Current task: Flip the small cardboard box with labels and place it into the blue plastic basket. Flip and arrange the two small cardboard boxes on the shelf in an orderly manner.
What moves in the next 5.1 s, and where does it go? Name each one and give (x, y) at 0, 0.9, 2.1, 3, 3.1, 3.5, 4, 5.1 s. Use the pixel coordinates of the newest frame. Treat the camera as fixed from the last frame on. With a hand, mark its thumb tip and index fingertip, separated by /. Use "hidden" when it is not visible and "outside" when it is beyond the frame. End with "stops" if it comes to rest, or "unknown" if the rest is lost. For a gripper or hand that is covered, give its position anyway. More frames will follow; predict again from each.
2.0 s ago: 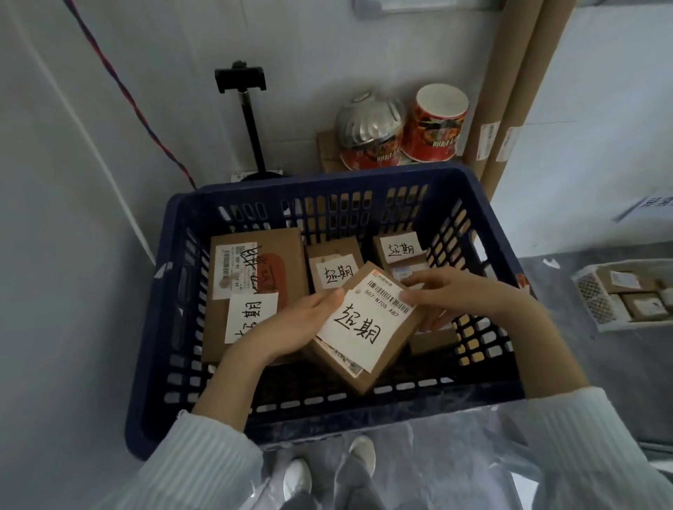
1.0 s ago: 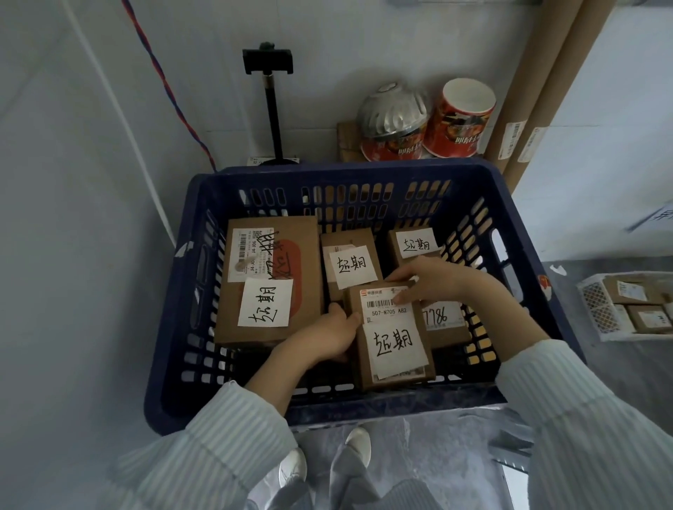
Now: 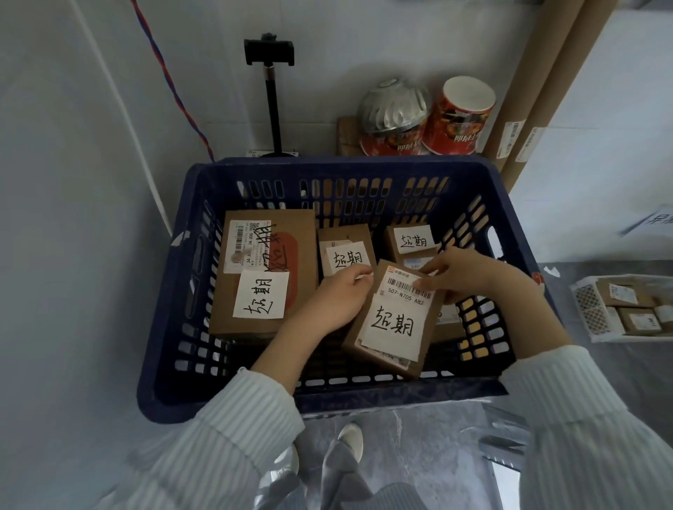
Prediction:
small cardboard box with handwritten white label: (395, 319) (396, 336) (402, 395) hidden hidden hidden hidden hidden
left hand: (371, 270)/(376, 263) (387, 373)/(421, 298) (502, 306)/(533, 290) unknown
right hand: (412, 285)/(413, 277) (425, 299)/(424, 317) (632, 410)/(613, 377) unknown

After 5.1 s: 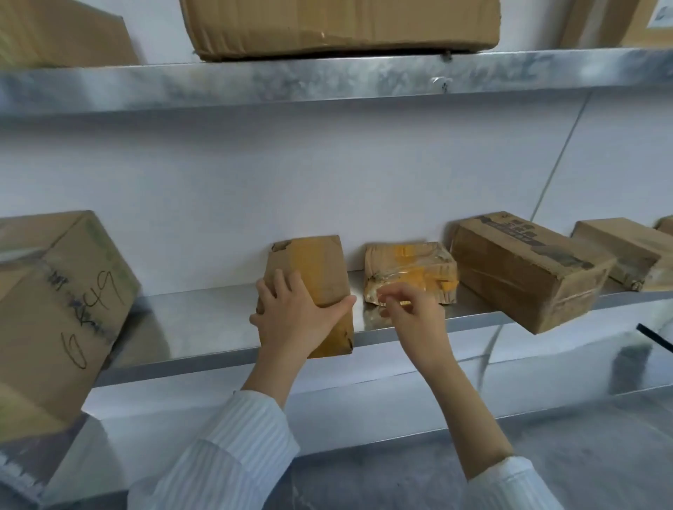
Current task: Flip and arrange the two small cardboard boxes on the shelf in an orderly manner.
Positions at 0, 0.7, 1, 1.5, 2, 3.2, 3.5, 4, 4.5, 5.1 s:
taller yellow-taped cardboard box: (310, 292) (297, 294) (283, 296) (286, 294) (284, 294) (268, 303) (265, 303) (257, 272) (250, 277) (242, 277)
left hand: (352, 297)/(295, 269) (255, 269)/(265, 285) (238, 287)/(230, 285) (277, 243)/(268, 227) (303, 271)/(275, 243) (228, 299)/(243, 300) (224, 305)/(237, 305) (215, 312)/(225, 273) (215, 330)/(212, 287) (190, 341)/(192, 317)
right hand: (389, 298)/(375, 294) (337, 281)/(324, 287) (318, 273)/(315, 279) (337, 328)/(333, 332) (318, 338)/(313, 341) (303, 299)/(307, 288) (300, 304)/(304, 292) (308, 310)/(302, 291) (301, 327)/(292, 314) (330, 312)/(332, 299)

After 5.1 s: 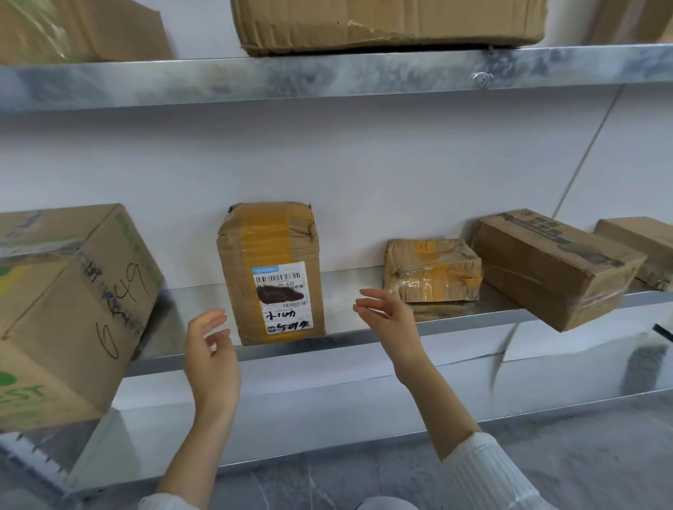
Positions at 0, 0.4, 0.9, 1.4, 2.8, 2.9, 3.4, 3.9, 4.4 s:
left hand: (222, 333)/(224, 309) (348, 341)/(372, 330) (388, 280)/(388, 264) (394, 242)/(379, 259) (412, 295)/(389, 274) (408, 296)/(383, 270) (405, 296)/(388, 270) (405, 245)/(392, 267) (401, 245)/(395, 253)
right hand: (358, 306)/(359, 293) (455, 316)/(450, 302) (495, 288)/(493, 281) (484, 253)/(481, 262) (494, 258)/(481, 270) (496, 244)/(477, 274) (464, 252)/(475, 267) (463, 244)/(463, 245) (481, 226)/(469, 243)

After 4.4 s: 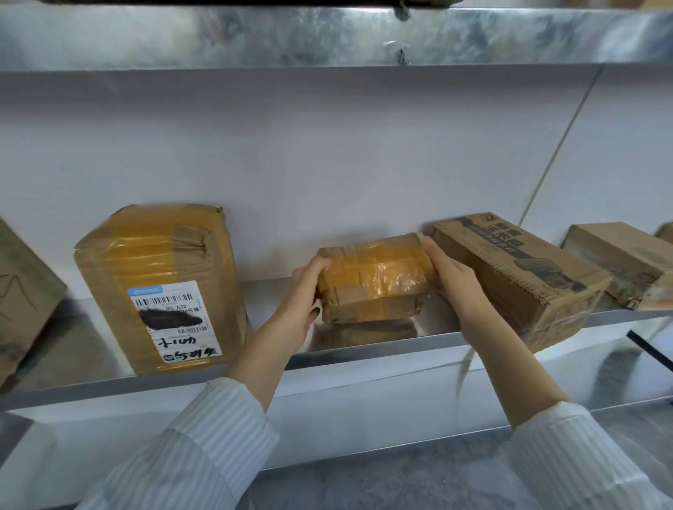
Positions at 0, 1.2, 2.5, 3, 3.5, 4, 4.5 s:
small crumpled yellow-taped box: (375, 278) (359, 274) (358, 298) (359, 298) (368, 296) (375, 296) (375, 296)
left hand: (331, 259)/(328, 265) (308, 260)/(310, 261) (351, 296)/(333, 276) (344, 297)/(341, 275) (349, 293)/(344, 266) (339, 281)/(328, 266) (512, 273)/(501, 254)
right hand: (421, 239)/(412, 257) (424, 259)/(411, 261) (407, 287)/(407, 308) (404, 295)/(403, 317) (403, 293)/(410, 314) (469, 321)/(454, 310) (543, 354)/(532, 359)

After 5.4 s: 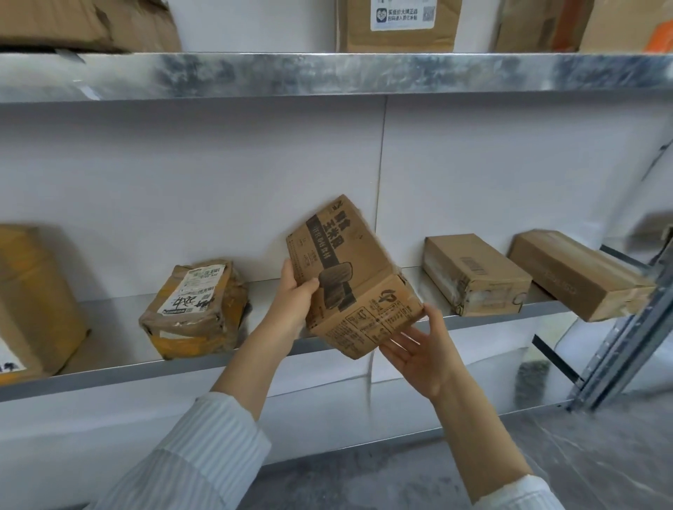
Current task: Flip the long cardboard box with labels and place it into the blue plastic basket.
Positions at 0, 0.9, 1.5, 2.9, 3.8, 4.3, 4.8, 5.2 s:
long printed cardboard box labelled 7786: (352, 277) (342, 294) (345, 294) (329, 266) (345, 268) (331, 267) (309, 202) hidden
left hand: (314, 277)/(308, 255) (321, 262)/(316, 293) (322, 253)/(305, 243) (309, 242)/(302, 269) (312, 267)/(333, 283) (282, 259)/(313, 285) (197, 166)/(260, 189) unknown
right hand: (418, 302)/(386, 318) (391, 290)/(382, 310) (382, 329)/(362, 343) (368, 303)/(369, 294) (392, 288)/(381, 286) (395, 270)/(378, 277) (395, 78)/(371, 192) unknown

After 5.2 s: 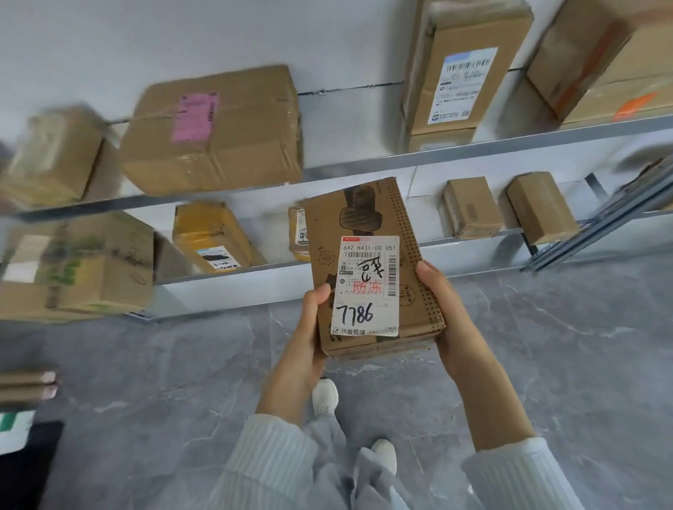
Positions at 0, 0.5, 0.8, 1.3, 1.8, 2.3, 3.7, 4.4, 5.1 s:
long printed cardboard box labelled 7786: (371, 266) (141, 273) outside outside hidden hidden outside outside outside
left hand: (331, 283)/(355, 281) (54, 335)/(120, 294) outside unknown
right hand: (415, 268)/(401, 260) (188, 248)/(218, 231) outside outside unknown

